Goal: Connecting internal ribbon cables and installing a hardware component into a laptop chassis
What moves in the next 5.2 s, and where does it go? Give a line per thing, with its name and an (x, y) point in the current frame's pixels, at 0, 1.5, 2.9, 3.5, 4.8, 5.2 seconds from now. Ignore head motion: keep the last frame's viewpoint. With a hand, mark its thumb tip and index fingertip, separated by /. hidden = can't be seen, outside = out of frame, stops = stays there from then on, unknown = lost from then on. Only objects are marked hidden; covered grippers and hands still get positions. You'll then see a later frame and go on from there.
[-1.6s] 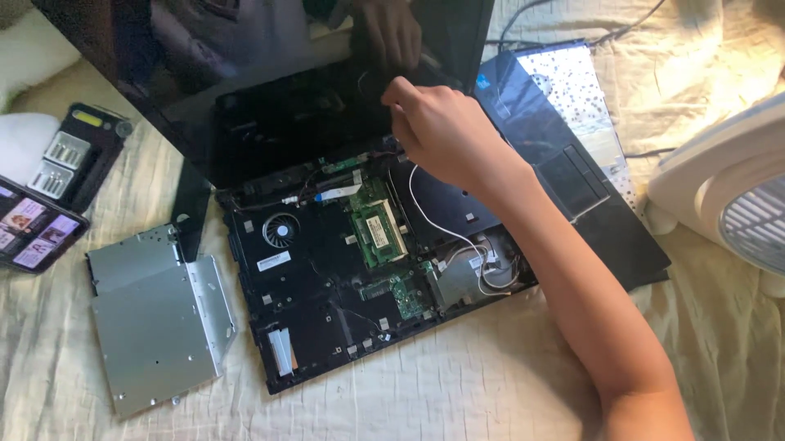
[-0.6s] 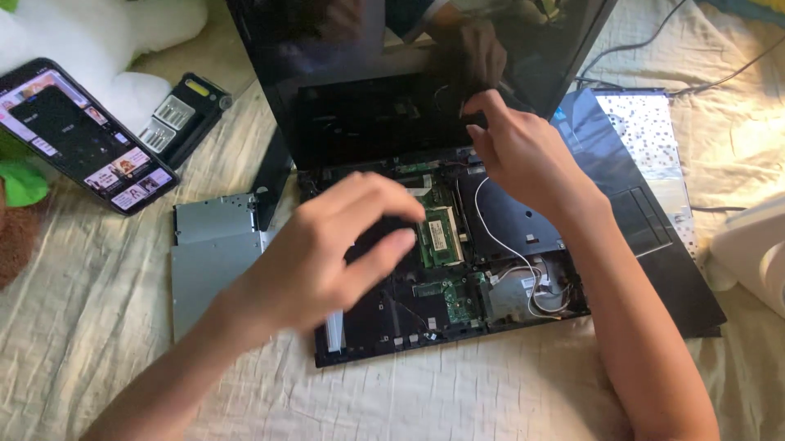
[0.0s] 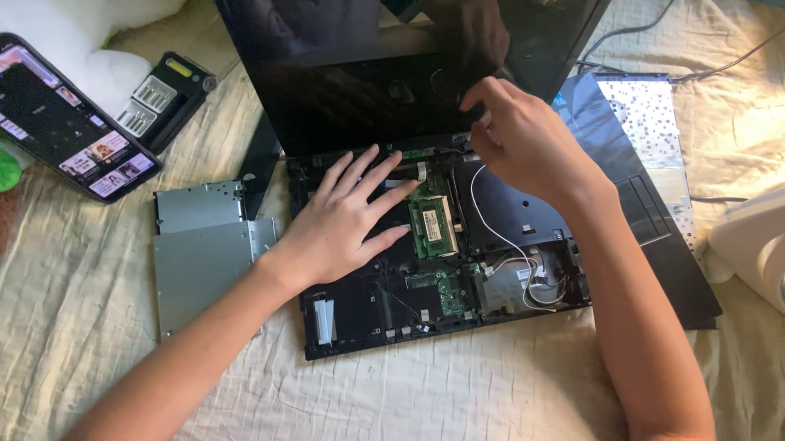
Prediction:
right hand: (480, 128)/(473, 106) (483, 133)/(474, 95) (480, 121)/(472, 97) (469, 115)/(475, 106) (479, 127)/(470, 100) (468, 122)/(481, 117)

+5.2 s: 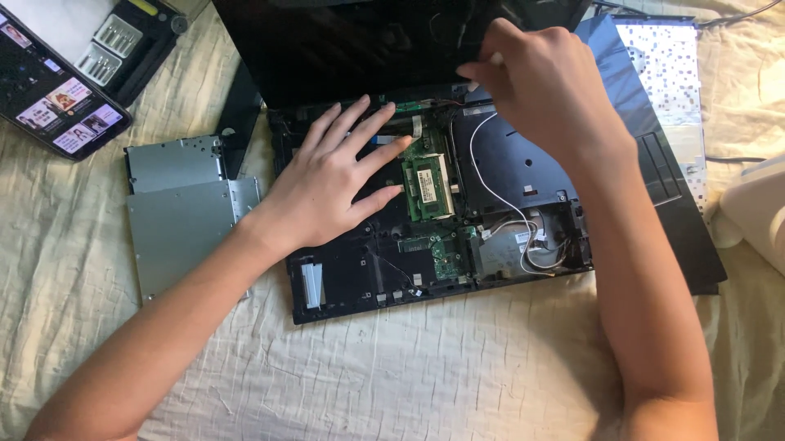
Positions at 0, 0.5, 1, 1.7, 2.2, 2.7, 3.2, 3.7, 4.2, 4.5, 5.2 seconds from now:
small silver screwdriver: (486, 70) (488, 63) (490, 56) (479, 75) (489, 60) (479, 65) (481, 59) (489, 52) stops
left hand: (397, 188)/(407, 138) (435, 120)/(444, 80) (484, 93)/(485, 84) (486, 97)/(491, 71) (492, 81)/(499, 70) (489, 92)/(491, 71) (477, 86)/(487, 79) (477, 81)/(487, 78) (476, 76)/(484, 75) (487, 81)/(495, 75) (476, 82)/(490, 78)
right hand: (473, 68)/(489, 61) (471, 44)/(478, 34) (483, 64)/(487, 42) (489, 54)/(508, 65) (504, 64)/(494, 51) (495, 50)/(508, 59) (484, 62)/(487, 57) (491, 58)/(497, 59) (484, 37)/(511, 63) (499, 68)/(487, 50) (492, 68)/(495, 60)

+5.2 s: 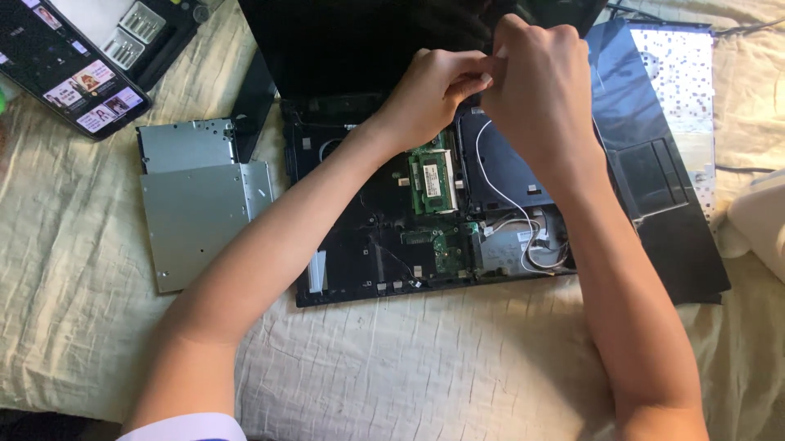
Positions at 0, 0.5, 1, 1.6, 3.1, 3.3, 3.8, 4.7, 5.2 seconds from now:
small silver screwdriver: (499, 56) (513, 44) (365, 213) (368, 208) (339, 212) (345, 213) (350, 209) (352, 218) (351, 218)
left hand: (484, 84)/(498, 80) (470, 72)/(484, 41) (411, 116)/(423, 96) (353, 228)/(369, 217) (353, 236)/(368, 223) (351, 241)/(367, 226) (355, 241)/(369, 226) (350, 234)/(365, 220) (353, 238)/(369, 226)
right hand: (501, 71)/(504, 63) (530, 40)/(528, 40) (388, 218)/(383, 212) (372, 214)/(368, 211) (345, 200)/(389, 228) (345, 200)/(381, 226) (345, 212)/(369, 221) (331, 224)/(350, 208) (350, 224)/(364, 216)

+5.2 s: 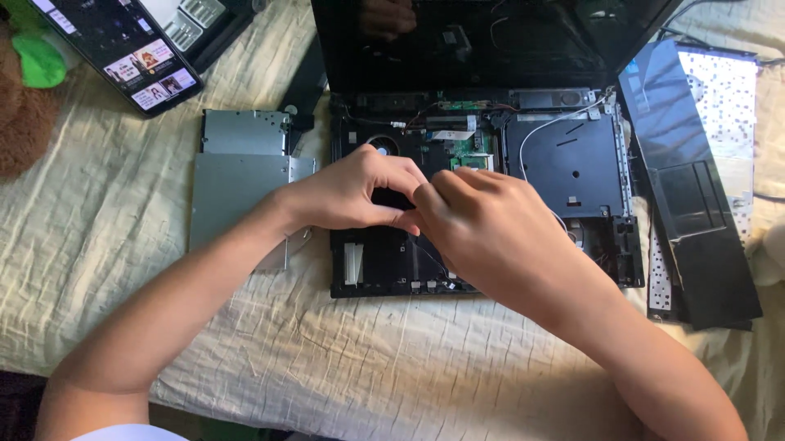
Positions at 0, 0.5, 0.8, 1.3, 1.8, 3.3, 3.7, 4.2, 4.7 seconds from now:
small silver screwdriver: (415, 211) (414, 203) (423, 200) (416, 213) (428, 202) (366, 188) (365, 189) (356, 192) (358, 183)
left hand: (410, 231)/(428, 220) (407, 226)/(433, 217) (412, 226)/(425, 215) (410, 233)/(427, 216) (414, 227)/(431, 213) (367, 210)/(374, 192) (367, 205)/(375, 189) (366, 207)/(368, 191) (360, 203)/(367, 191)
right hand: (417, 215)/(433, 208) (447, 233)/(426, 210) (410, 205)/(440, 204) (439, 220)/(433, 208) (413, 204)/(438, 201) (368, 198)/(370, 193) (362, 192)/(366, 188) (359, 197)/(359, 189) (344, 171)/(392, 202)

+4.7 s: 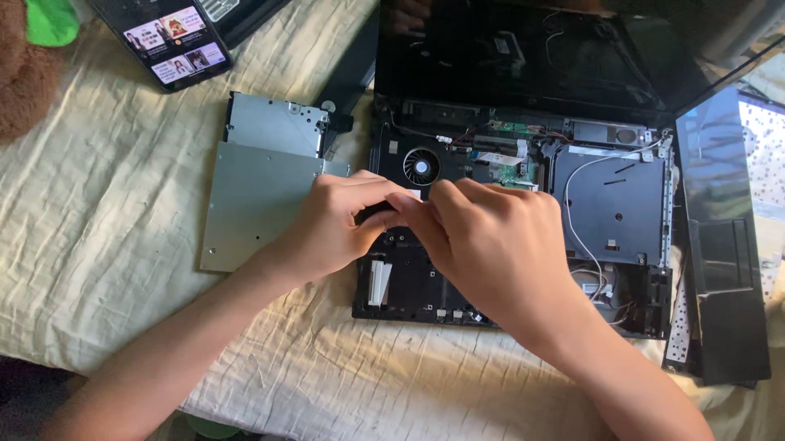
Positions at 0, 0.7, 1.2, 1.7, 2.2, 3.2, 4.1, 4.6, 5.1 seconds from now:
right hand: (405, 190)/(455, 233) (412, 190)/(450, 230) (414, 205)/(439, 213) (430, 224)/(420, 210) (421, 207)/(443, 216) (442, 232)/(423, 217) (437, 236)/(421, 219) (417, 190)/(453, 224) (403, 214)/(439, 191)

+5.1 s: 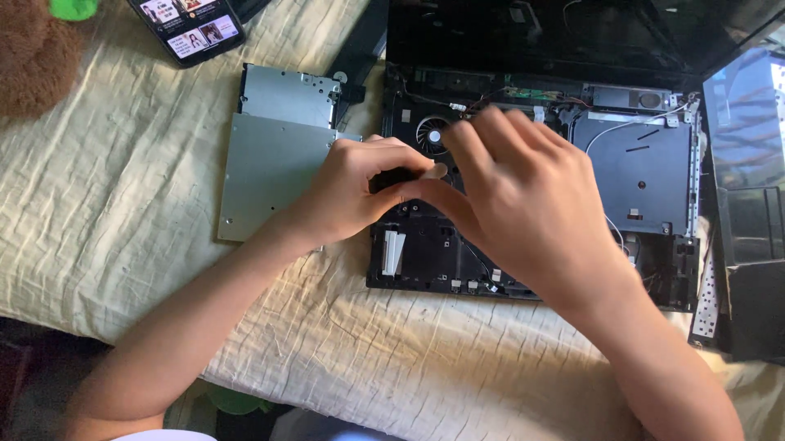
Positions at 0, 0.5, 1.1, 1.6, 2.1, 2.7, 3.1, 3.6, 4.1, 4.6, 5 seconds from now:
small silver screwdriver: (435, 172) (419, 171) (432, 166) (430, 169) (417, 175) (440, 188) (441, 195) (438, 198) (436, 198) (425, 193) (434, 203)
left hand: (425, 193)/(435, 173) (421, 198)/(428, 179) (416, 198)/(434, 174) (426, 193)/(436, 173) (415, 197)/(431, 177) (430, 215)/(436, 195) (428, 218)/(435, 199) (429, 218)/(435, 201) (417, 214)/(433, 198) (406, 205)/(432, 201) (412, 211)/(432, 201)
right hand: (417, 176)/(454, 150) (424, 194)/(412, 151) (417, 155)/(465, 184) (438, 161)/(460, 170) (420, 162)/(449, 177) (422, 167)/(458, 190) (419, 172)/(458, 198) (415, 179)/(451, 195) (413, 182)/(451, 196) (411, 190)/(447, 196) (416, 187)/(460, 212)

